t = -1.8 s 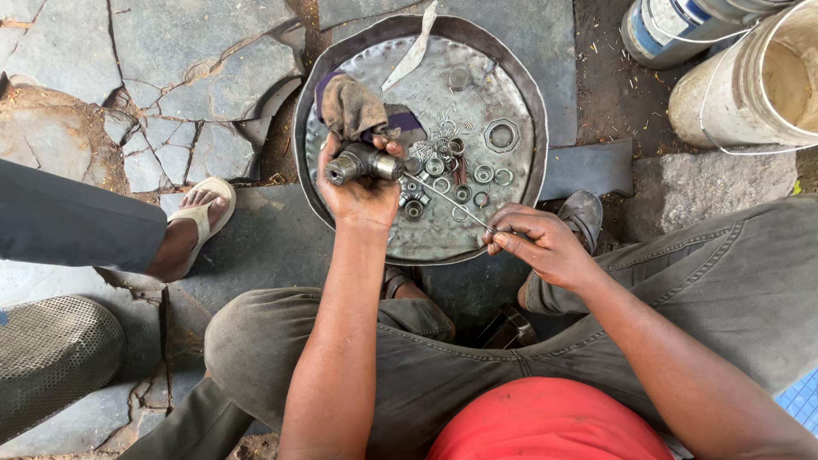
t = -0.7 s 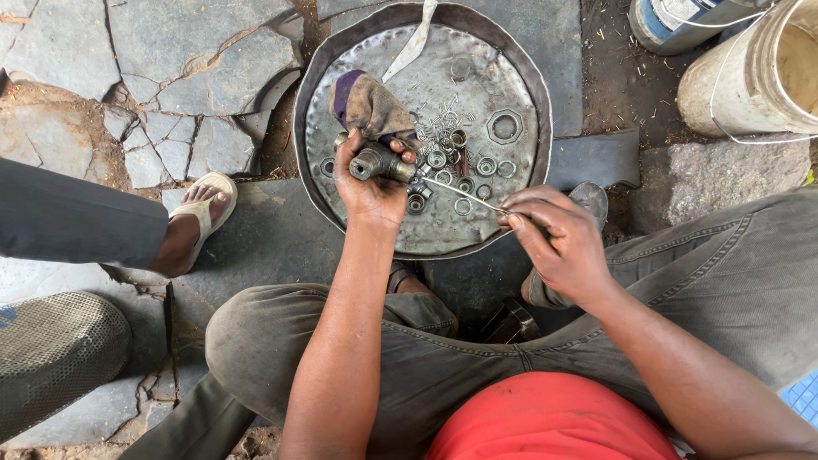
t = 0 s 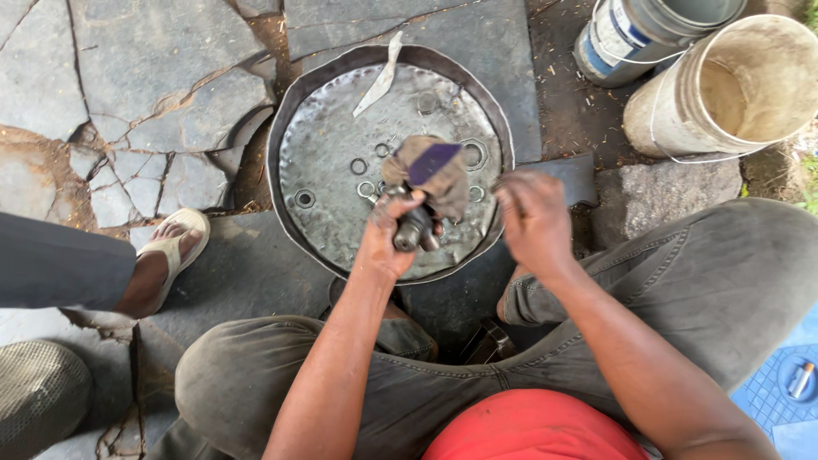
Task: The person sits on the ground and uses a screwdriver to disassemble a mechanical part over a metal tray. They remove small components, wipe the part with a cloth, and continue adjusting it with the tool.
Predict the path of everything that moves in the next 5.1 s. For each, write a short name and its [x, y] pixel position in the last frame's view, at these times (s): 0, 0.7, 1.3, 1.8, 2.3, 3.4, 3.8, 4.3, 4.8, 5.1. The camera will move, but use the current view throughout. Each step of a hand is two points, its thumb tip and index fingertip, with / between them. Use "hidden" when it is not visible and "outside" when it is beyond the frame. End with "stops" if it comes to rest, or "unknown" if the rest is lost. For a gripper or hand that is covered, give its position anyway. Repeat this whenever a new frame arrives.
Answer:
metal universal joint cross: [415, 227] [314, 184] [362, 192] [455, 247] [449, 249] [434, 230] [417, 213] [358, 188] [428, 221] [432, 218]
brown and purple cloth: [429, 170] [317, 130] [359, 133] [507, 186] [494, 178] [476, 141] [463, 116] [397, 121] [501, 186] [519, 186]
thin metal screwdriver: [442, 219] [439, 209] [446, 223] hidden hidden hidden [458, 231] [496, 183] [448, 203] [445, 185]
left hand: [417, 199]/[419, 185] [276, 164]/[305, 153] [338, 164]/[348, 159] [479, 258]/[487, 218] [474, 260]/[478, 219] [427, 209]/[424, 169] [403, 182]/[411, 170] [307, 169]/[366, 149] [424, 197]/[458, 208] [428, 200]/[471, 209]
right hand: [500, 192]/[502, 186] [496, 230]/[483, 235] [470, 237]/[462, 241] [494, 248]/[469, 243] [492, 252]/[488, 246] [471, 243]/[472, 237] [477, 236]/[487, 255] [507, 217]/[498, 227] [460, 228]/[451, 240] [464, 223]/[447, 219]

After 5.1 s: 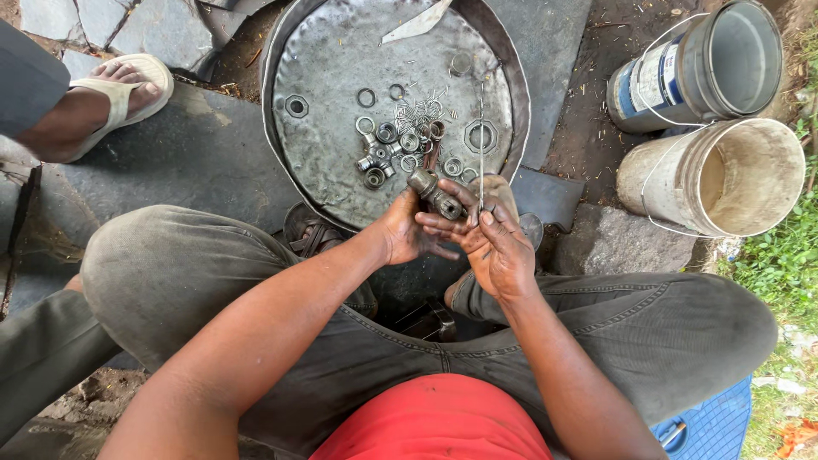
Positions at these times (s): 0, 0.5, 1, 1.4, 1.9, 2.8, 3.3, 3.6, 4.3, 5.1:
metal universal joint cross: [435, 194] [415, 195] [431, 200] [392, 153] [413, 195] [391, 169] [451, 183] [474, 180] [479, 180] [461, 177]
brown and purple cloth: [492, 199] [463, 167] [458, 167] [406, 118] [430, 158] [385, 194] stops
thin metal screwdriver: [482, 164] [505, 181] [537, 179] [565, 177] [605, 174] [539, 186] [638, 161] [561, 168] [561, 171] [546, 198]
left hand: [426, 175]/[463, 201] [420, 157]/[437, 160] [449, 167]/[449, 167] [381, 109]/[403, 108] [426, 168]/[433, 169] [399, 124]/[414, 155] [423, 149]/[469, 153] [450, 138]/[489, 148] [455, 137]/[449, 134] [431, 137]/[468, 147]
right hand: [487, 209]/[467, 199] [507, 201]/[497, 211] [463, 222]/[470, 216] [514, 230]/[522, 222] [656, 156]/[649, 156] [528, 193]/[515, 179] [667, 145]/[642, 143] [549, 176]/[555, 162] [560, 173]/[559, 164] [540, 201]/[542, 191]

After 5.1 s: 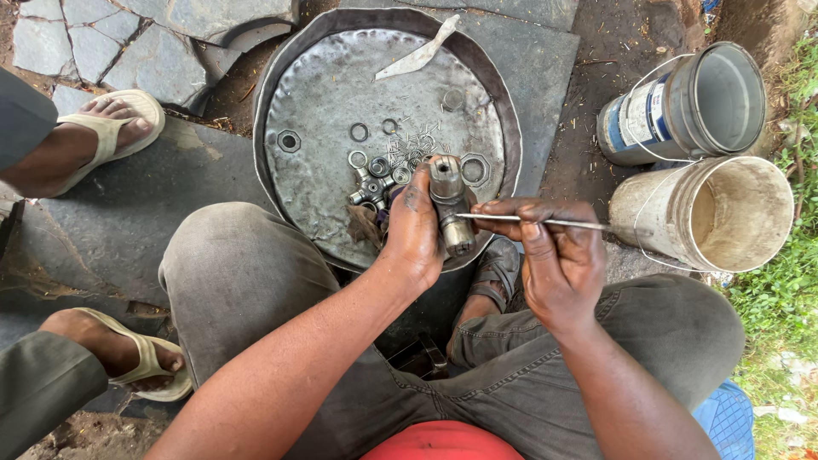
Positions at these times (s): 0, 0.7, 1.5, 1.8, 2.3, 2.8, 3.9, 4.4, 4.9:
metal universal joint cross: [450, 203] [448, 199] [458, 191] [464, 183] [460, 187] [461, 186] [459, 184] [455, 194] [419, 203]
thin metal screwdriver: [537, 221] [559, 202] [559, 197] [574, 181] [568, 177] [579, 187] [579, 184] [561, 198] [546, 237]
left hand: [420, 164]/[456, 174] [418, 160]/[446, 170] [425, 156]/[437, 160] [444, 151]/[446, 161] [469, 165]/[446, 163] [468, 165]/[448, 160] [464, 167]/[443, 162] [428, 147]/[447, 156] [412, 165]/[430, 177]
right hand: [530, 224]/[532, 215] [532, 205]/[534, 193] [534, 198]/[530, 191] [549, 182]/[550, 173] [551, 183]/[549, 173] [555, 188]/[555, 180] [553, 189]/[555, 180] [536, 201]/[539, 191] [509, 234]/[511, 220]

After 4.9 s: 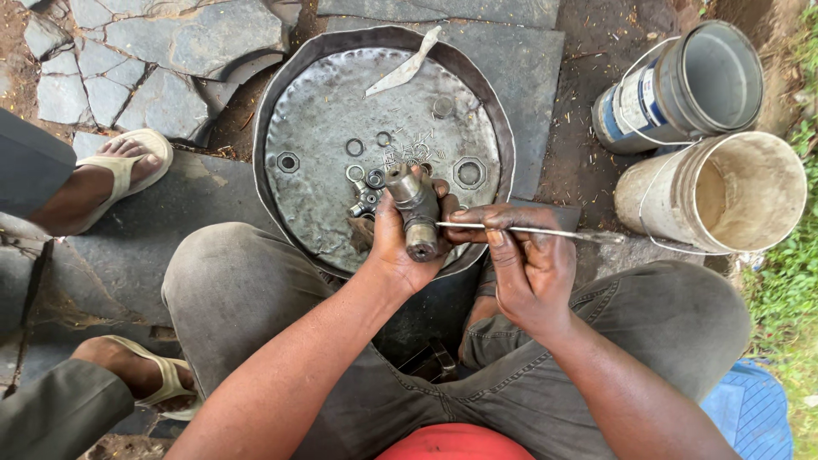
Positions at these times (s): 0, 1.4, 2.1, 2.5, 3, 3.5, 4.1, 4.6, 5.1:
metal universal joint cross: [415, 208] [411, 206] [416, 207] [417, 205] [453, 188] [468, 214] [420, 213] [389, 197] [361, 182]
brown and purple cloth: [363, 234] [363, 234] [363, 234] [363, 234] [363, 234] [363, 234] [363, 234] [363, 234] [407, 221]
thin metal screwdriver: [529, 230] [537, 240] [544, 231] [560, 212] [524, 187] [529, 204] [525, 210] [517, 181] hidden
left hand: [405, 172]/[424, 182] [404, 169]/[438, 192] [411, 179]/[445, 201] [392, 188]/[440, 193] [432, 168]/[425, 167] [447, 184]/[439, 186] [396, 161]/[420, 188] [357, 146]/[396, 174] [315, 128]/[353, 153]
right hand: [494, 231]/[493, 216] [489, 241]/[492, 229] [500, 233]/[494, 222] [527, 207]/[515, 196] [511, 188]/[488, 186] [504, 198]/[488, 190] [497, 215]/[479, 205] [491, 184]/[480, 183] [394, 236]/[398, 234]

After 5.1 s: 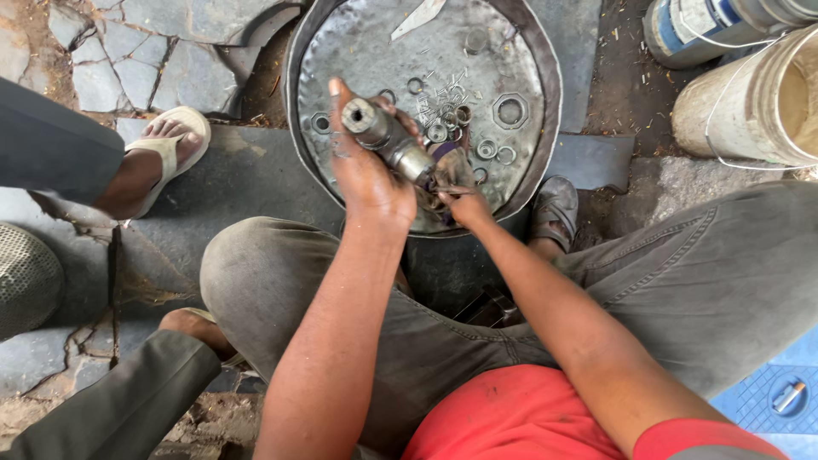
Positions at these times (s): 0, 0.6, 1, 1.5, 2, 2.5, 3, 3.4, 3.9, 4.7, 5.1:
metal universal joint cross: [390, 142] [404, 158] [404, 160] [384, 159] [432, 159] [469, 179] [475, 179] [466, 178] [454, 166] [459, 168] [466, 162]
brown and purple cloth: [450, 172] [451, 161] [447, 164] [484, 198] [502, 204] stops
thin metal screwdriver: hidden hidden hidden hidden [558, 138] [567, 129] [554, 149] [603, 120] [565, 156] [568, 175] [566, 181]
left hand: [333, 91]/[378, 112] [346, 104]/[392, 126] [353, 104]/[388, 126] [332, 105]/[368, 130] [402, 117]/[424, 122] [458, 120]/[475, 147] [458, 127]/[478, 129] [459, 120]/[476, 147] [439, 113]/[472, 143] [431, 127]/[464, 138] [431, 122]/[468, 137]
right hand: [438, 189]/[442, 187] [446, 166]/[473, 172] [467, 165]/[472, 158] [508, 196]/[516, 192] [548, 149]/[543, 151] [561, 132]/[575, 115] [536, 157]/[545, 144] [584, 124]/[595, 116] [554, 160]/[558, 151] [531, 175]/[529, 164] [530, 174]/[528, 163]

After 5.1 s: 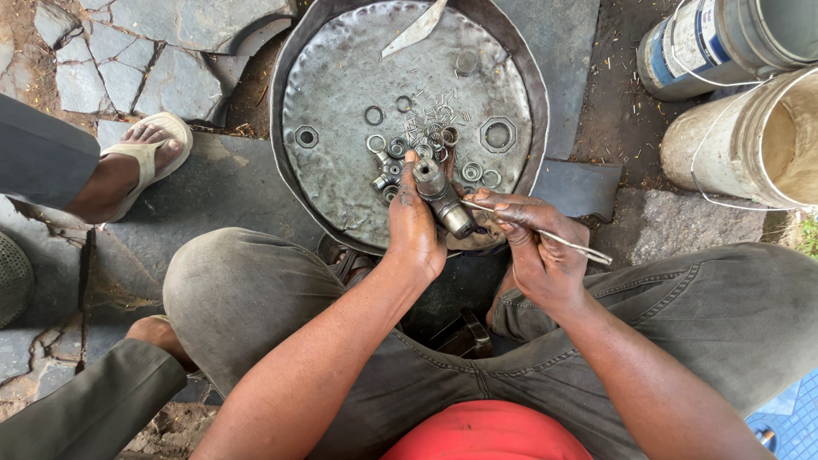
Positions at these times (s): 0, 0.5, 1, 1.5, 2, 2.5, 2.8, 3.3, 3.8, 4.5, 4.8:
metal universal joint cross: [441, 197] [450, 183] [461, 188] [460, 184] [464, 186] [459, 192] [461, 193] [458, 192] [464, 178] [454, 183] [458, 182]
thin metal screwdriver: [537, 231] [506, 260] [539, 227] [533, 212] [549, 191] [533, 199] [523, 226] [516, 232] [573, 165] [556, 184] [558, 172]
left hand: [407, 155]/[444, 171] [417, 154]/[450, 163] [418, 158]/[446, 168] [419, 155]/[443, 155] [421, 155]/[441, 156] [421, 157]/[445, 156] [425, 154]/[448, 157] [422, 153]/[442, 159] [474, 176]/[465, 167] [452, 169]/[446, 164] [454, 168]/[450, 170]
right hand: [502, 221]/[501, 211] [474, 242]/[475, 235] [505, 221]/[507, 214] [501, 212]/[501, 207] [528, 193]/[529, 185] [509, 201]/[507, 198] [490, 222]/[492, 215] [487, 222]/[487, 216] [553, 166]/[554, 162] [526, 187]/[530, 181] [533, 173]/[535, 171]

